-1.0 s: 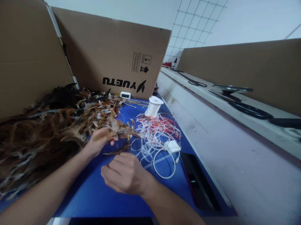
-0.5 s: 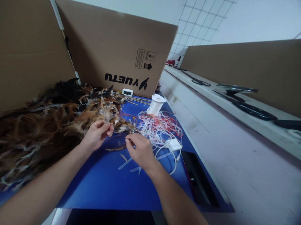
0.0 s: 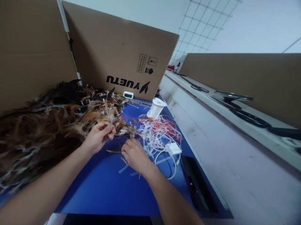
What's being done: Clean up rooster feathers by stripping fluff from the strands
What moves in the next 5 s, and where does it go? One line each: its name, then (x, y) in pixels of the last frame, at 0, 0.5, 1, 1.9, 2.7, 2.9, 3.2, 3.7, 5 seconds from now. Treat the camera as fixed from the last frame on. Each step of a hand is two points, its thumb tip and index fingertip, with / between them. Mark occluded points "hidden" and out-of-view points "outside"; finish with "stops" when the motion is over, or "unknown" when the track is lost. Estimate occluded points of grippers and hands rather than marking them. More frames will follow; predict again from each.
bunch of brown rooster feathers: (111, 118) (113, 119) (114, 120) (124, 130) (125, 128) (121, 124) (120, 127) (130, 131) (132, 133)
single dark brown feather: (115, 152) (120, 147) (121, 141) (128, 137) hidden hidden hidden hidden hidden
left hand: (113, 127)/(110, 131) (115, 128)/(112, 129) (116, 128)/(112, 130) (122, 134)/(121, 134) (119, 129)/(117, 130) (116, 126)/(112, 126) (119, 129)/(117, 129) (125, 136)/(123, 144) (129, 141)/(124, 149)
right hand: (123, 152)/(123, 152) (130, 144)/(129, 146) (128, 144)/(127, 146) (133, 139)/(134, 135) (135, 138)/(137, 133) (145, 131)/(146, 128) (126, 142)/(126, 139) (127, 138)/(124, 145) (132, 137)/(133, 136)

